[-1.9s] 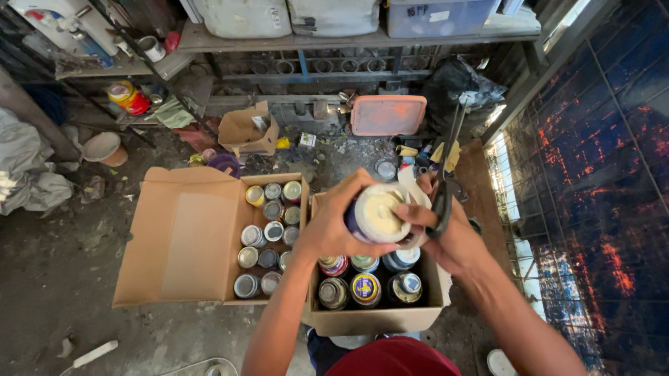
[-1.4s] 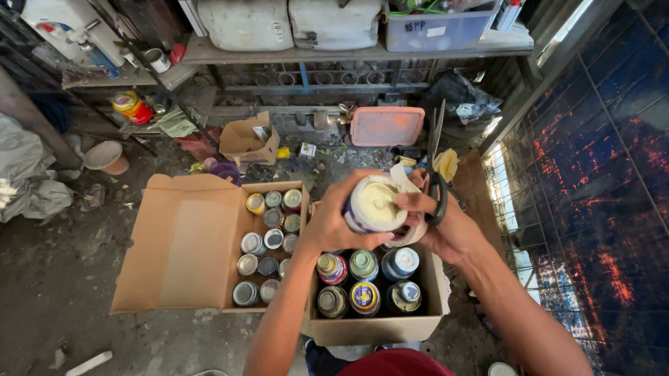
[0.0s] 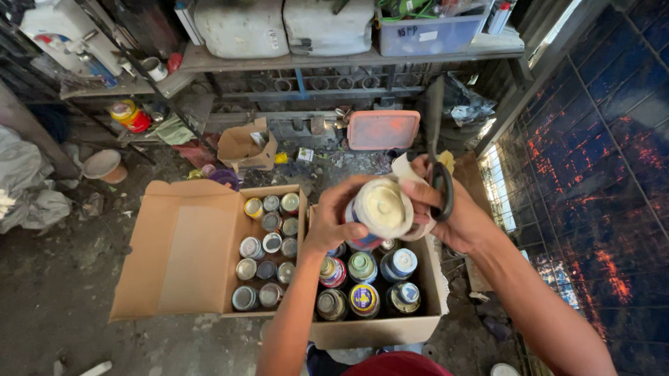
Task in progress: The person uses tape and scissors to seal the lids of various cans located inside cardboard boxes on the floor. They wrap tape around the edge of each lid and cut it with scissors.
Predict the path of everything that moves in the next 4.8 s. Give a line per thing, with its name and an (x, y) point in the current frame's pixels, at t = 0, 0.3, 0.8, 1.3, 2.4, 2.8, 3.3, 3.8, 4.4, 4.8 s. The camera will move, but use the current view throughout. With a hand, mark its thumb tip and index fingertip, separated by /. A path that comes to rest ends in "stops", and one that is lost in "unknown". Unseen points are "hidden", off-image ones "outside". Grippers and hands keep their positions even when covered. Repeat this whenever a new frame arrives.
blue and red can with cream lid: (377, 212) (377, 224) (369, 218) (374, 222) (374, 238) (394, 222) (400, 240) (377, 242) stops
small yellow and white can: (254, 208) (254, 208) (254, 208) (254, 208) (254, 208) (254, 208) (254, 208) (254, 208) (273, 211) (244, 208)
black-handled scissors: (435, 162) (429, 168) (426, 174) (430, 169) (442, 252) (444, 265) (456, 277) (440, 286) (355, 305) (320, 266)
roll of masking tape: (416, 202) (412, 199) (404, 202) (411, 202) (430, 254) (434, 263) (444, 276) (425, 283) (342, 305) (302, 264)
left hand: (362, 231)/(376, 184) (350, 233)/(379, 192) (335, 205)/(375, 193) (345, 212)/(383, 197) (391, 244)/(376, 225) (397, 232)/(393, 213) (399, 236)/(402, 230) (341, 233)/(343, 224) (271, 224)/(271, 196) (249, 214)/(237, 195)
right hand: (408, 183)/(420, 175) (411, 199)/(414, 180) (408, 203)/(410, 185) (401, 202)/(412, 179) (415, 261)/(433, 260) (423, 268)/(440, 267) (433, 281)/(449, 280) (418, 295)/(429, 286) (333, 317)/(346, 308) (295, 277)/(313, 265)

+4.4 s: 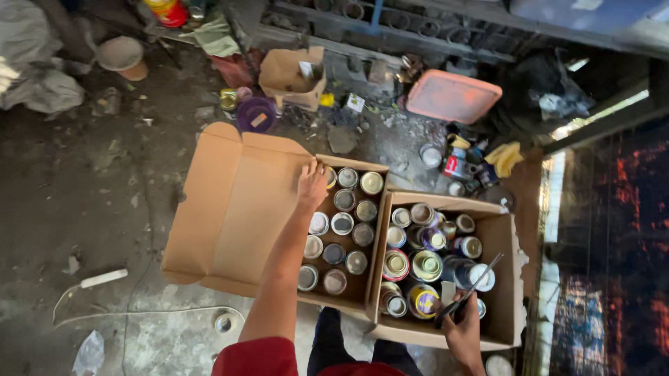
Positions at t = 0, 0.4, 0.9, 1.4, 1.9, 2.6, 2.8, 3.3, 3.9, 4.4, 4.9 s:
small yellow and white can: (327, 178) (301, 178) (363, 239) (548, 276) (655, 285) (612, 275) (624, 260) outside outside outside outside
black-handled scissors: (464, 296) (456, 268) (512, 285) outside outside outside outside outside outside outside outside
roll of masking tape: (447, 295) (429, 265) (461, 258) outside outside outside outside outside outside outside outside
left hand: (327, 194)/(327, 162) (311, 186)/(296, 164) (348, 236)/(350, 207) (618, 326)/(555, 244) outside outside/(631, 240) outside/(651, 234) outside outside outside outside
right hand: (437, 306)/(454, 298) (423, 279)/(443, 266) (451, 278)/(478, 261) (662, 352)/outside outside outside outside outside outside outside outside

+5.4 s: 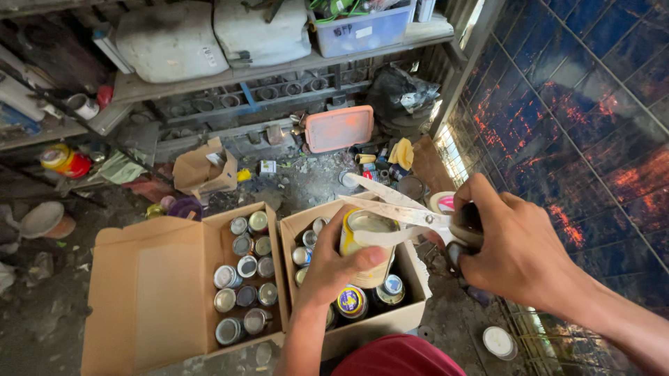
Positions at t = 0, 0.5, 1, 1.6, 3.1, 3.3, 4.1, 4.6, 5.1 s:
small yellow and white can: (368, 244) (364, 228) (362, 224) (361, 214) (366, 211) (366, 209) (361, 219) (364, 228) (364, 220)
black-handled scissors: (433, 220) (453, 232) (465, 227) (448, 230) (454, 259) (452, 262) (460, 252) (456, 225) (452, 229)
roll of masking tape: (446, 207) (452, 215) (445, 214) (450, 208) (457, 221) (455, 220) (464, 218) (446, 205) (446, 205)
left hand: (376, 249)/(376, 212) (380, 248)/(375, 205) (363, 241)/(367, 199) (362, 214)/(359, 193) (372, 221)/(357, 196) (386, 219)/(350, 186) (384, 227)/(353, 199) (386, 259)/(375, 212) (370, 244)/(371, 201)
right hand: (465, 252)/(468, 204) (474, 262)/(478, 215) (462, 253)/(472, 209) (467, 258)/(476, 213) (477, 282)/(478, 234) (476, 284)/(479, 237) (489, 275)/(486, 230) (478, 253)/(479, 214) (473, 256)/(480, 216)

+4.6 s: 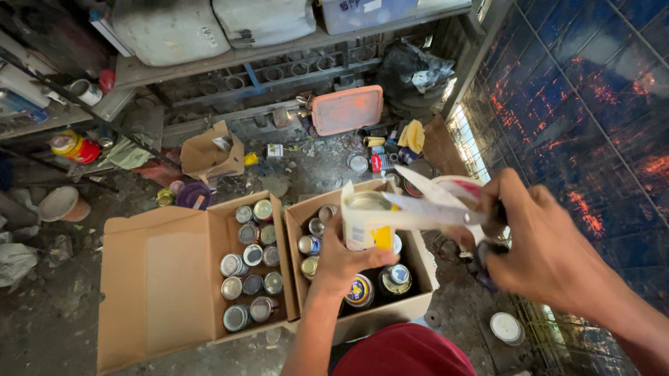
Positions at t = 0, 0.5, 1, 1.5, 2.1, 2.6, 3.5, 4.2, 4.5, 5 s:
small yellow and white can: (368, 220) (368, 213) (377, 219) (382, 213) (371, 201) (362, 201) (364, 196) (365, 204) (368, 202) (361, 196)
black-handled scissors: (467, 218) (462, 223) (465, 231) (453, 230) (444, 215) (450, 221) (450, 221) (438, 206) (442, 205) (450, 227)
roll of masking tape: (457, 197) (458, 197) (469, 196) (469, 195) (456, 185) (446, 186) (466, 190) (453, 182) (457, 176) (458, 186)
left hand: (391, 255)/(380, 203) (374, 240)/(376, 191) (364, 249)/(384, 201) (409, 243)/(399, 205) (388, 232)/(383, 191) (360, 227)/(355, 186) (378, 226)/(369, 184) (395, 222)/(372, 183) (391, 222)/(377, 181) (383, 218)/(373, 186)
right hand: (490, 249)/(494, 207) (484, 253)/(495, 210) (501, 260)/(498, 211) (494, 256)/(494, 203) (467, 241)/(475, 187) (478, 255)/(477, 197) (486, 244)/(488, 193) (470, 229)/(475, 176) (466, 227)/(482, 186) (469, 241)/(483, 200)

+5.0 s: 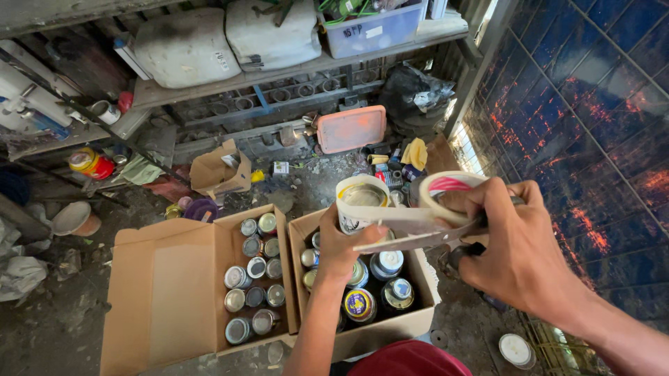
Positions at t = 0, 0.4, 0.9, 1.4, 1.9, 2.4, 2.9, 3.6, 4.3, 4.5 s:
small yellow and white can: (363, 208) (372, 216) (373, 216) (364, 216) (357, 198) (349, 196) (344, 179) (366, 169) (371, 168) (374, 167)
black-handled scissors: (446, 235) (434, 220) (434, 214) (440, 221) (454, 223) (482, 214) (472, 229) (443, 201) (435, 199) (438, 198)
roll of masking tape: (453, 196) (452, 184) (447, 184) (443, 197) (434, 203) (395, 238) (378, 222) (398, 237) (379, 232) (394, 233)
left hand: (383, 229)/(375, 199) (390, 235)/(385, 202) (392, 239)/(388, 200) (387, 231)/(379, 201) (390, 216)/(366, 171) (381, 216)/(346, 156) (373, 211)/(341, 124) (390, 196)/(369, 113) (393, 199)/(370, 112) (385, 195)/(375, 113)
right hand: (465, 249)/(475, 209) (458, 236)/(468, 195) (457, 233)/(468, 195) (450, 241)/(469, 206) (443, 228)/(477, 196) (448, 244)/(471, 149) (492, 278)/(486, 187) (465, 252)/(471, 182) (462, 250)/(469, 190) (456, 252)/(471, 190)

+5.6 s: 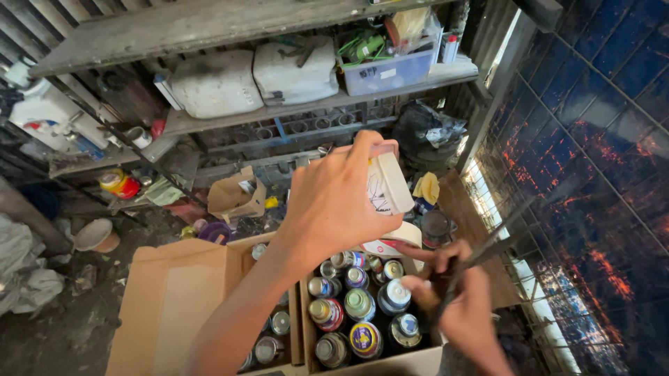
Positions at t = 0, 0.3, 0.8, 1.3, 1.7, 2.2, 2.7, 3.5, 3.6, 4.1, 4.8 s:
small yellow and white can: (383, 186) (389, 189) (368, 185) (346, 213) (356, 234) (365, 236) (364, 247) (371, 274) (375, 282) (377, 278) (366, 262)
black-handled scissors: (473, 258) (441, 251) (477, 261) (497, 248) (476, 253) (456, 225) (449, 220) (449, 219) (448, 224) (440, 239) (455, 235)
roll of masking tape: (392, 241) (402, 231) (411, 236) (435, 222) (415, 228) (405, 226) (405, 237) (410, 245) (409, 248) (405, 255) (412, 265)
left hand: (391, 212)/(383, 144) (404, 217)/(386, 144) (395, 210)/(362, 145) (385, 244)/(344, 159) (386, 266)/(344, 169) (391, 268)/(358, 180) (398, 273)/(373, 216) (398, 310)/(391, 253) (393, 312)/(390, 255) (392, 306)/(388, 250) (390, 294)/(372, 230)
right hand: (405, 283)/(439, 274) (375, 259)/(425, 249) (407, 253)/(445, 251) (413, 236)/(464, 224) (382, 261)/(437, 228) (398, 253)/(420, 219) (396, 258)/(417, 219) (405, 279)/(414, 226) (402, 279)/(412, 226) (391, 277)/(411, 233) (411, 267)/(421, 234)

